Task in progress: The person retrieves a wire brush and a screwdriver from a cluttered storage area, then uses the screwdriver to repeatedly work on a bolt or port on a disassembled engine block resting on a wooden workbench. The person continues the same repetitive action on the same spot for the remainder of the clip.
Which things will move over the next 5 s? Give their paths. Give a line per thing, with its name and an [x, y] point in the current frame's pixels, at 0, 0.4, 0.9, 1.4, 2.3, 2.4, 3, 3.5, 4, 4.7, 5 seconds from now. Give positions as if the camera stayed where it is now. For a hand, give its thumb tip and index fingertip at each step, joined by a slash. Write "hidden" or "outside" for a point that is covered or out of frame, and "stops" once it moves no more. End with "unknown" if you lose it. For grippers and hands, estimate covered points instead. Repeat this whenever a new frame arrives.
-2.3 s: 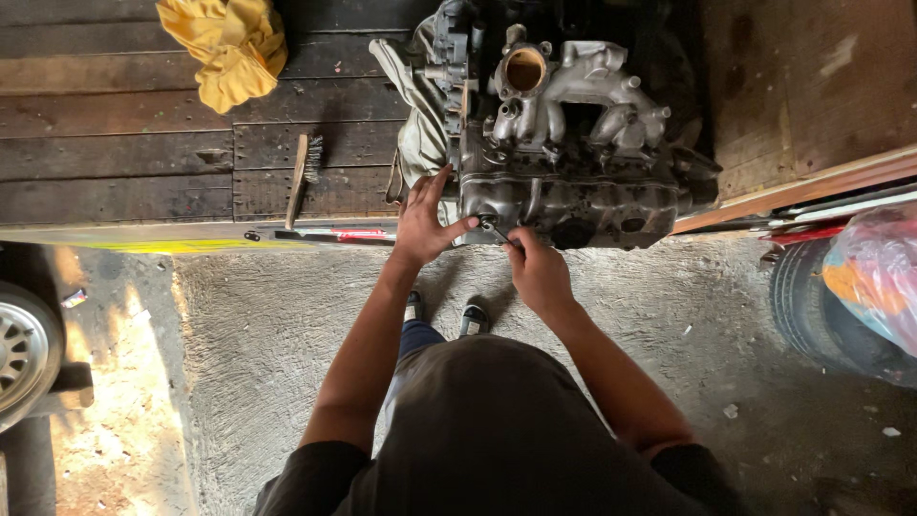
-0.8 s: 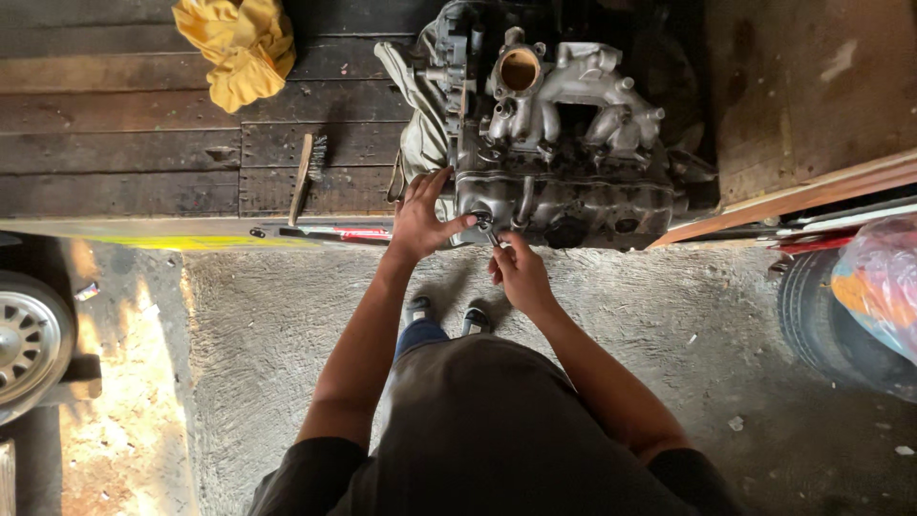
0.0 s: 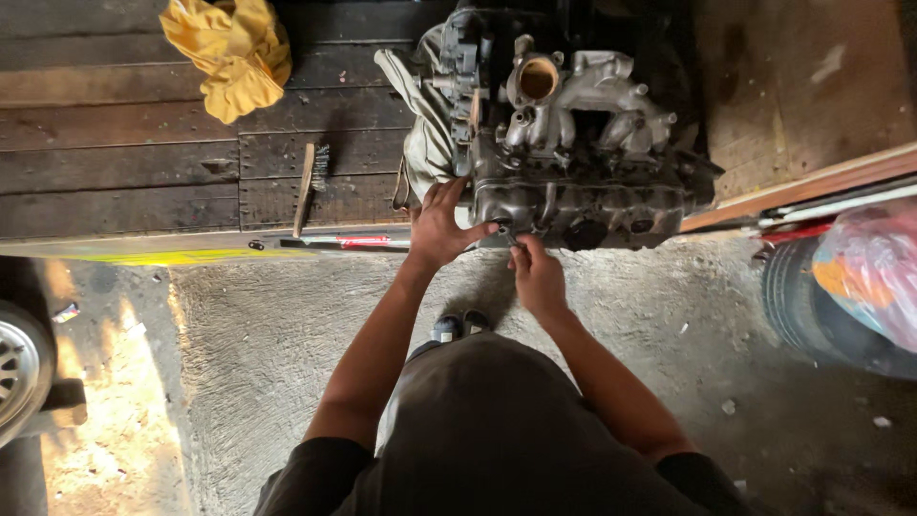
small metal wrench: [517, 247] [526, 247] [530, 235] [524, 252] [521, 253] [520, 252] [533, 235] [553, 210] [515, 249] stops
right hand: [513, 251]/[515, 242] [521, 251]/[525, 243] [534, 241]/[536, 233] [527, 261]/[525, 250] [519, 260]/[523, 252] [520, 261]/[524, 251] [537, 245]/[539, 242] [555, 219]/[555, 209] [517, 256]/[512, 251] stops

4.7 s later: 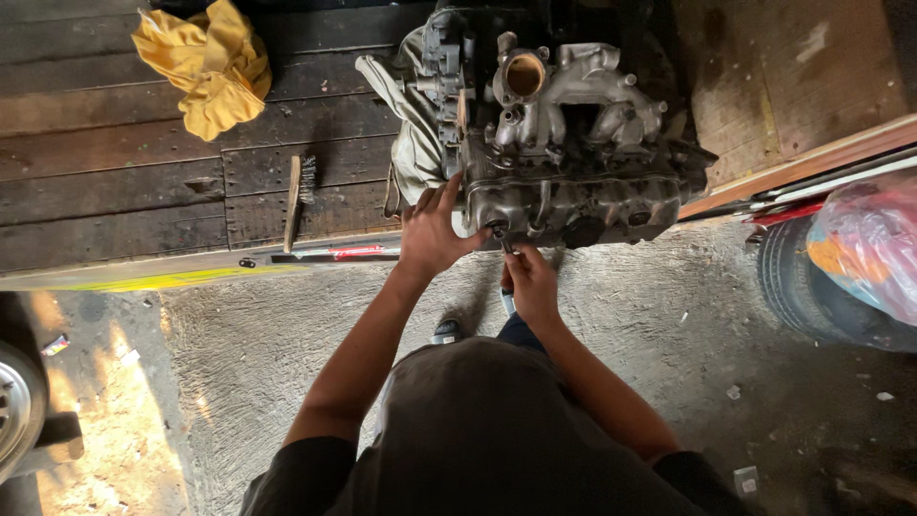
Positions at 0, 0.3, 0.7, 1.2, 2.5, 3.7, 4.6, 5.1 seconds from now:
small metal wrench: [507, 251] [508, 252] [509, 254] [525, 250] [512, 252] [512, 251] [538, 253] [511, 258]
right hand: [509, 257]/[506, 252] [508, 258]/[505, 251] [509, 263]/[507, 255] [518, 256]/[519, 248] [513, 260]/[505, 259] [511, 257]/[503, 251] [541, 261]/[537, 253] [511, 264]/[503, 257]

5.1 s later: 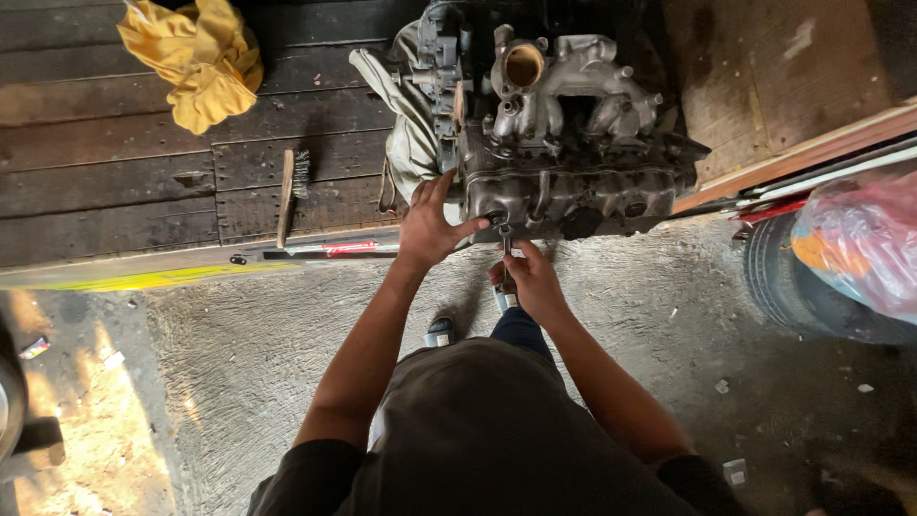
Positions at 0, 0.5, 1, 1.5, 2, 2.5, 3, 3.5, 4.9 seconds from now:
small metal wrench: [507, 252] [495, 251] [488, 250] [486, 248] [490, 249] [510, 240] [515, 249] [509, 252] [497, 244]
right hand: [507, 258]/[499, 251] [497, 251]/[488, 246] [490, 251]/[480, 245] [488, 250]/[482, 245] [489, 252]/[479, 242] [508, 249]/[503, 236] [516, 259]/[510, 243] [510, 255]/[500, 249] [497, 246]/[490, 240]

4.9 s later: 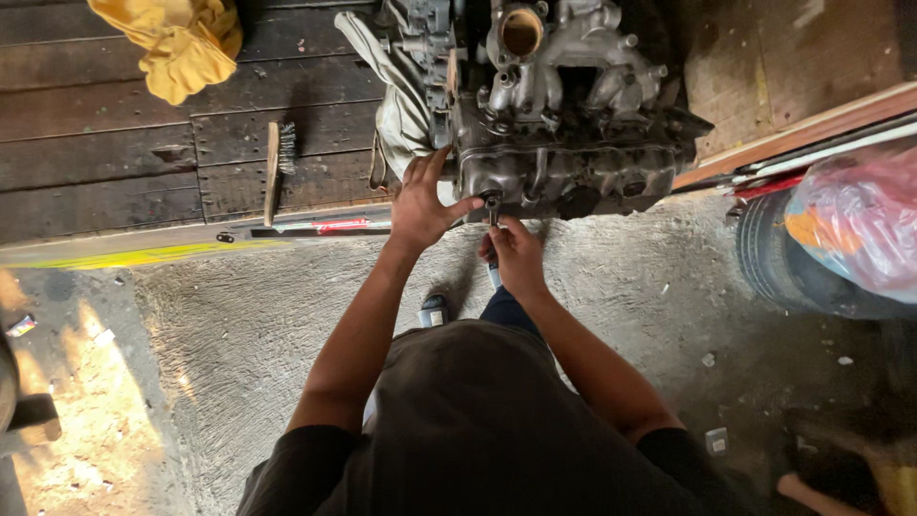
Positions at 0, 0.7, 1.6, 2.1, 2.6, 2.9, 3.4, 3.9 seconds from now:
small metal wrench: [493, 226] [483, 229] [512, 214] [514, 211] [516, 232] [493, 235] [487, 234] [487, 230]
right hand: [493, 229]/[485, 223] [482, 231]/[476, 226] [514, 230]/[511, 211] [527, 222]/[518, 212] [520, 239]/[509, 227] [493, 237]/[485, 230] stops

